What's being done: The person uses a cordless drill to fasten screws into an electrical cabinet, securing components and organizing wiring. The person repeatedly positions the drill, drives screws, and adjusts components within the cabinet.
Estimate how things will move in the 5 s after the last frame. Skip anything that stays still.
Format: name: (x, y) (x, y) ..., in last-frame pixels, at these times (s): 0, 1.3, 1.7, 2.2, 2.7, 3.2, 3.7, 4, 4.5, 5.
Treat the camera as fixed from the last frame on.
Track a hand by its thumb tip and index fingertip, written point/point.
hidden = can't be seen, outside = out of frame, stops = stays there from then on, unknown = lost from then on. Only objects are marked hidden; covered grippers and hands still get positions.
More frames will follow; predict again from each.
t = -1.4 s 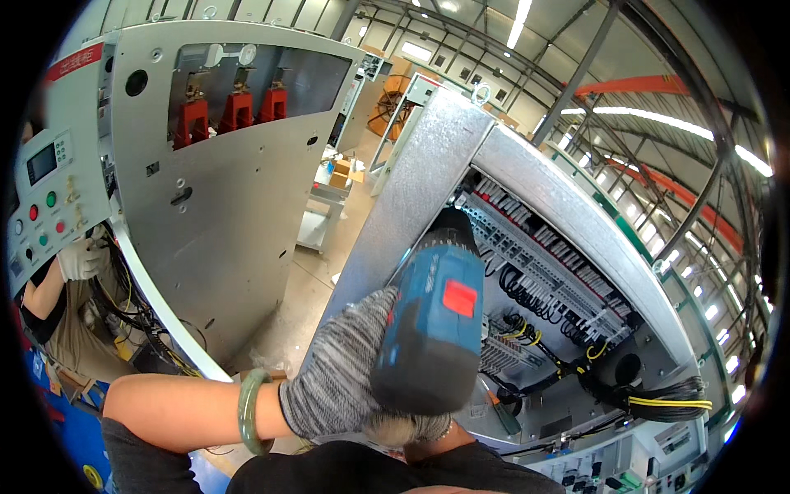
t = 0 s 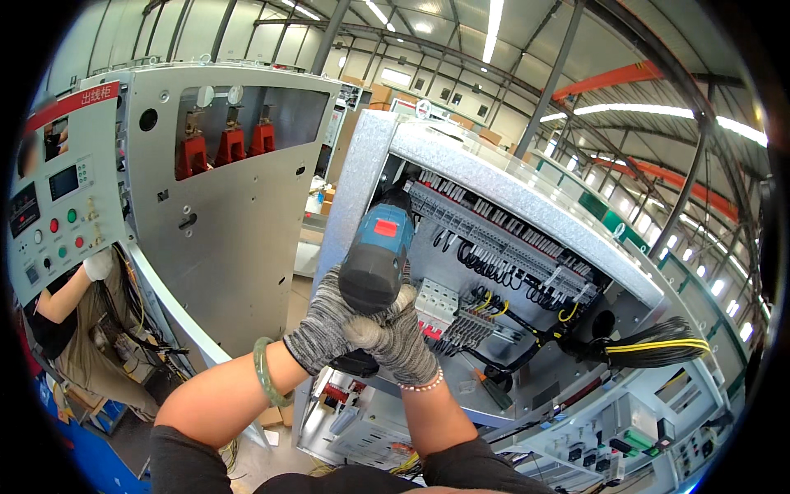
blue cordless drill: (379, 251) (411, 289) (412, 298) (409, 295) (405, 285) (403, 277) (392, 274) (385, 271) (387, 262) (360, 355)
left hand: (383, 283)/(389, 266) (392, 311)/(398, 292) (409, 353)/(391, 292) (400, 355)/(384, 293) (389, 347)/(383, 287) (387, 345)/(369, 270) (362, 342)/(360, 259) (340, 322)/(340, 260) (335, 313)/(345, 250) (367, 391)/(362, 341)
right hand: (338, 334)/(344, 284) (449, 227)/(450, 194) (447, 229)/(453, 198) (445, 230)/(454, 198) (447, 232)/(451, 198) (448, 231)/(450, 195) (444, 228)/(451, 199) (441, 228)/(448, 198) stops

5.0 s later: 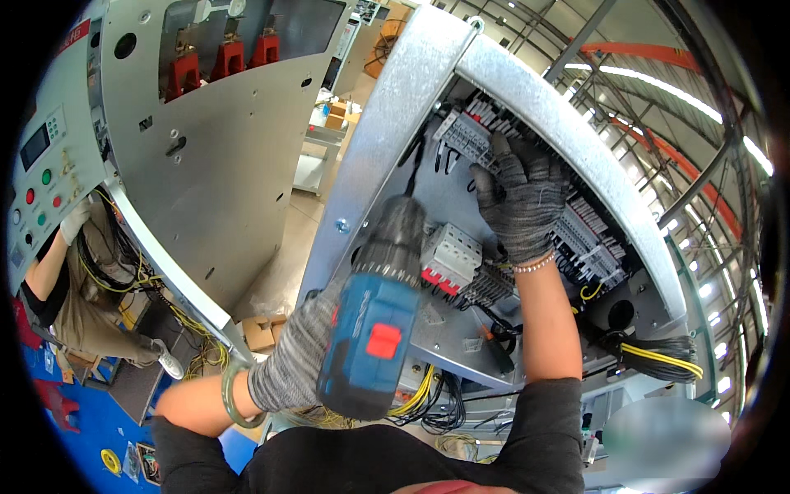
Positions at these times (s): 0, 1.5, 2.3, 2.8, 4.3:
blue cordless drill: (374, 324) (230, 437) (233, 453) (318, 419) (443, 239)
left hand: (378, 366)/(377, 307) (240, 452)/(228, 443) (245, 460)/(238, 455) (316, 427)/(325, 401) (426, 305)/(423, 232)

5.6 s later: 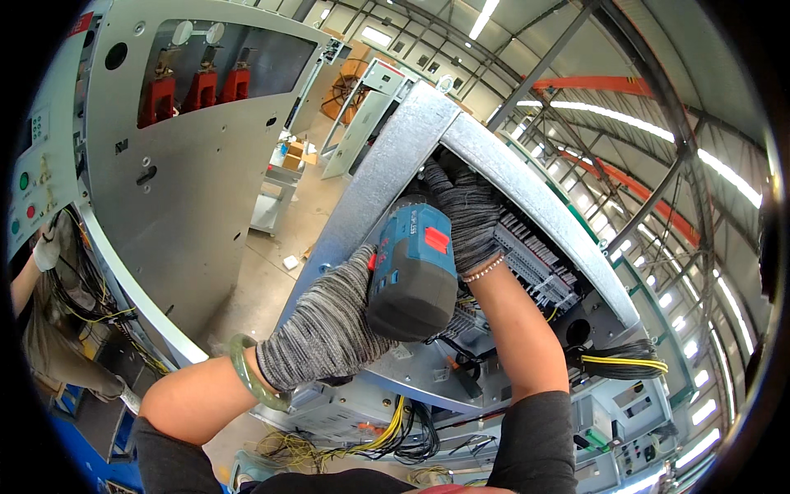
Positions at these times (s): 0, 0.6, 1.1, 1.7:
blue cordless drill: (412, 266) (342, 386) (321, 419) (324, 448)
left hand: (392, 323)/(386, 266) (354, 429)/(354, 373) (330, 468)/(322, 405) outside/(321, 426)
right hand: (419, 195)/(420, 157) (408, 196)/(429, 155) (414, 187)/(436, 139) (409, 181)/(436, 137)

